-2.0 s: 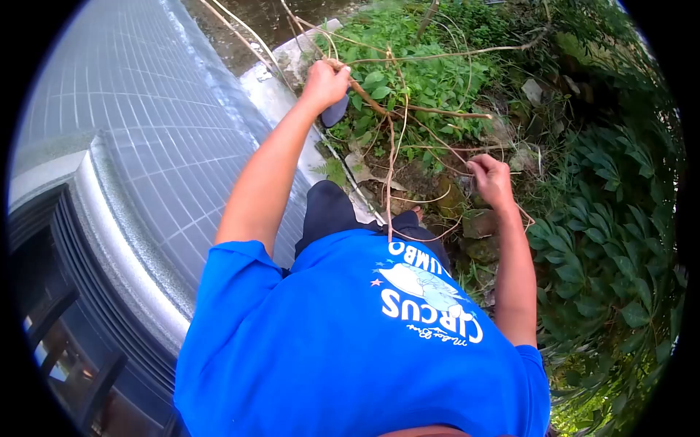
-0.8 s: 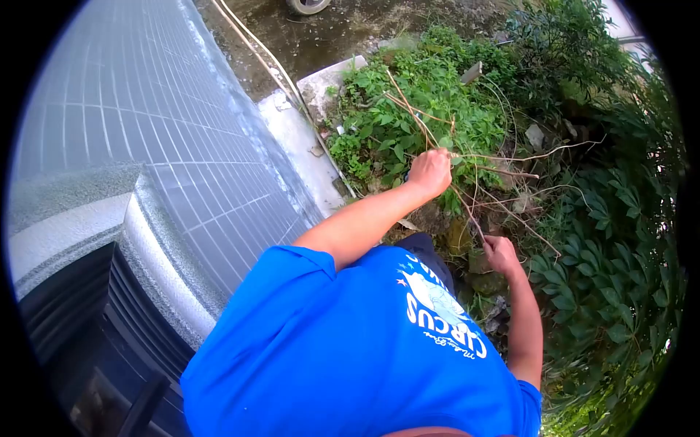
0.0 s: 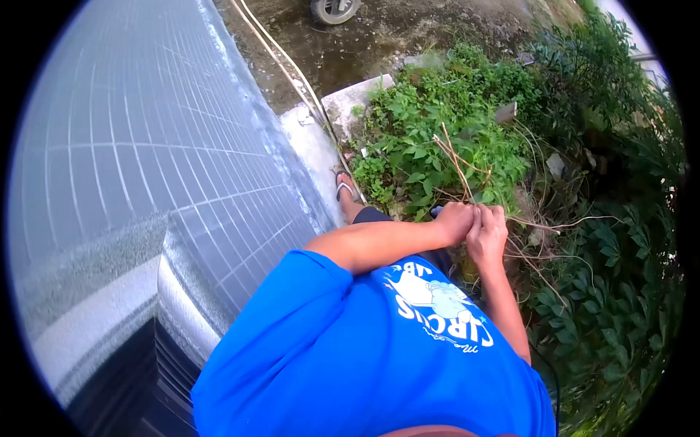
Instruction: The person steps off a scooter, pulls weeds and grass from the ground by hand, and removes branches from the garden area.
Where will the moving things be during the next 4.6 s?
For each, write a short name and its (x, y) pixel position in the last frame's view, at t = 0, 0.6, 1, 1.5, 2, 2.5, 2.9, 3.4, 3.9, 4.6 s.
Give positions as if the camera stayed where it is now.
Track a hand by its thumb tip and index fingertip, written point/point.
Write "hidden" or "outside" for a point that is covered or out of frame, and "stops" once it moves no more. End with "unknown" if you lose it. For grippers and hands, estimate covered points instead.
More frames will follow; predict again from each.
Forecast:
dry brown branches: (479, 205) (470, 175) (488, 179) (495, 191) (473, 225) (467, 207) (476, 123) hidden hidden hidden
small dark gray device: (437, 212) (348, 132) (291, 89) (238, 65) (295, 11) outside outside hidden hidden hidden
left hand: (472, 222)/(469, 218) (402, 156)/(399, 157) (319, 81)/(312, 85) (260, 54)/(254, 58) (312, 13)/(307, 13) outside (406, 2)/(404, 2) (413, 12)/(415, 12) (403, 17)/(404, 18) (406, 20)/(404, 20)
right hand: (477, 211)/(479, 203) (484, 195)/(483, 184) (492, 186)/(492, 178) (506, 204)/(506, 198) (489, 252)/(491, 248) (491, 229)/(496, 235) (418, 73)/(413, 77) (382, 86)/(376, 89) (381, 106)/(377, 112) (384, 119)/(384, 122)

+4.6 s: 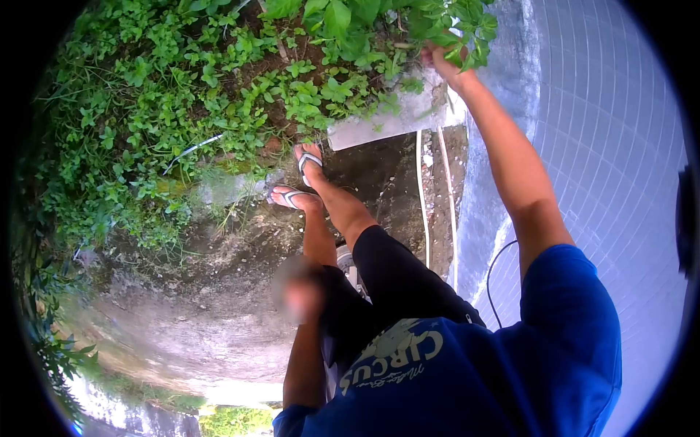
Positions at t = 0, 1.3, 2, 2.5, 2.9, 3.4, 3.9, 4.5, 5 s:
small dark gray device: hidden hidden hidden hidden (228, 299) (225, 295) (223, 294) (217, 295) (211, 294)
bunch of grassy weeds: hidden hidden (390, 45) (184, 85) (184, 56) (163, 75) (171, 76) (119, 100) (67, 159)
left hand: (301, 278)/(301, 277) (295, 272)/(295, 274) (252, 292)/(242, 289) (237, 288)/(231, 287) (229, 297)/(224, 296) (226, 293)/(222, 293) (225, 292)/(221, 293) (218, 293)/(216, 293) (213, 294)/(210, 295)
right hand: (421, 47)/(415, 42) (413, 35)/(415, 30) (381, 55)/(384, 52) (193, 98)/(207, 94) (182, 61)/(191, 53) (166, 79)/(172, 67) (164, 81)/(172, 69) (100, 90)/(108, 96) (47, 162)/(53, 157)

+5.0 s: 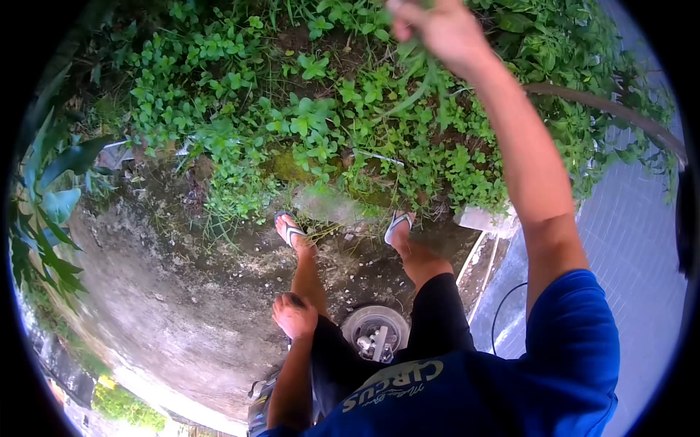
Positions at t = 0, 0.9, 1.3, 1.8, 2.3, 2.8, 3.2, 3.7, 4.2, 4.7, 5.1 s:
small dark gray device: (296, 300) (286, 301) (288, 297) (293, 304) (300, 309) (303, 310) (307, 309) (307, 308) (306, 315) stops
bunch of grassy weeds: (418, 55) (368, 45) (393, 26) (361, 104) (327, 89) (327, 88) (421, 108) (439, 252) (334, 226) (366, 233) (368, 237)
left hand: (300, 301)/(294, 300) (290, 296)/(284, 295) (294, 295)/(287, 295) (297, 302)/(292, 301) (303, 304)/(299, 304) (307, 308)/(303, 308) (310, 307)/(306, 306) (310, 306)/(306, 306) (309, 312)/(304, 311) stops
right hand: (390, 15)/(376, 18) (383, 46)/(379, 44) outside (382, 103)/(370, 96) (337, 98)/(336, 92) (330, 96)/(333, 90) (406, 83)/(410, 75) (450, 228)/(446, 222) (342, 214)/(334, 213) (374, 221)/(374, 220) (381, 225)/(381, 221)

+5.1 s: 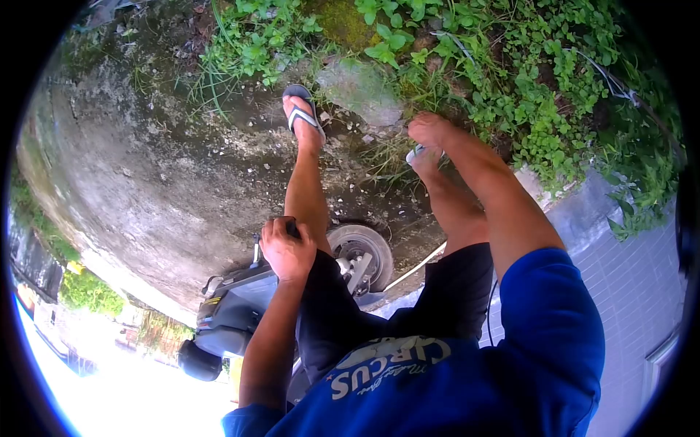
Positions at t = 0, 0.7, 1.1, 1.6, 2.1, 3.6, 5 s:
small dark gray device: (292, 229) (291, 229) (292, 232) (293, 237) (295, 239) hidden (302, 137)
bunch of grassy weeds: (399, 147) (392, 147) (332, 74) (329, 77) (349, 107) outside (176, 19)
left hand: (298, 225)/(291, 223) (296, 225)/(290, 225) (299, 227)/(292, 228) (298, 232)/(292, 232) (298, 231)/(293, 232) (311, 147)/(310, 152) (302, 129)/(303, 136)
right hand: (421, 139)/(423, 135) (407, 146)/(406, 142) (349, 69)/(330, 57) (338, 67)/(337, 59) (364, 93)/(369, 91) outside outside

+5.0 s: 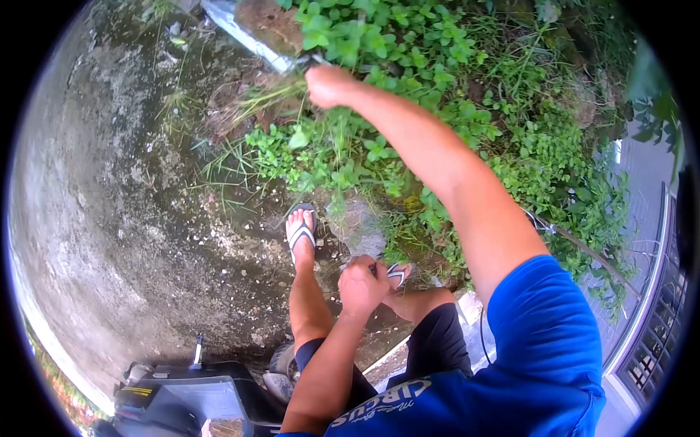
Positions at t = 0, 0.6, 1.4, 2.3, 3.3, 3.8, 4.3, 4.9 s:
small dark gray device: (374, 270) (370, 293) (295, 402) (135, 300) (131, 115) (126, 102) (130, 95) (128, 84)
bunch of grassy weeds: (287, 93) (512, 112) (523, 270) (100, 108) outside outside outside outside
left hand: (378, 264)/(373, 268) (379, 283)/(374, 289) (273, 391)/(280, 396) (121, 278)/(126, 284) (139, 103)/(138, 113) (136, 89)/(135, 99) (137, 84)/(137, 94) (136, 71)/(135, 81)
right hand: (325, 95)/(323, 93) (545, 145)/(539, 128) (556, 285)/(554, 270) (133, 82)/(136, 75) outside outside outside outside

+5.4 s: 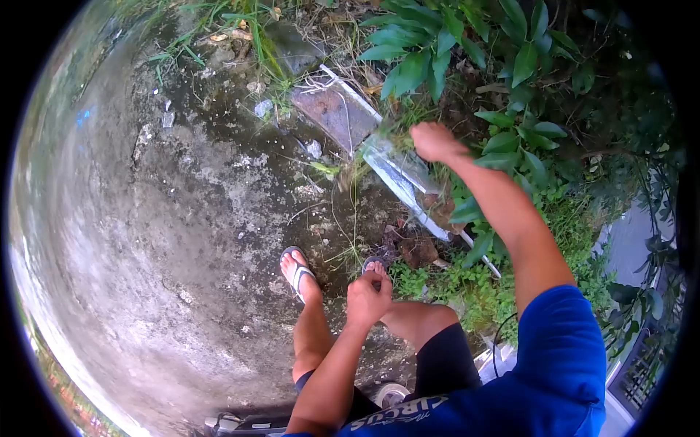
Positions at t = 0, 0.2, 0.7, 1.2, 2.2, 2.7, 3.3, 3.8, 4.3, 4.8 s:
small dark gray device: (376, 285) (375, 285) (313, 287) (247, 284) (192, 191) (189, 181) (84, 138) (40, 157) (39, 244) hidden
bunch of grassy weeds: (392, 142) (370, 153) (376, 144) (265, 129) (275, 25) outside (220, 16) (124, 32) hidden hidden
left hand: (387, 278)/(382, 282) (385, 277)/(380, 282) (364, 287)/(358, 292) (252, 275)/(253, 284) (198, 174)/(200, 187) (195, 166)/(197, 181) (90, 118)/(91, 132) (42, 142)/(44, 153) (40, 219)/(43, 232) unknown
right hand: (425, 141)/(421, 140) (420, 132)/(414, 128) (424, 143)/(420, 138) (310, 92)/(308, 83) (297, 1)/(301, 2) outside outside (133, 20)/(144, 18) unknown

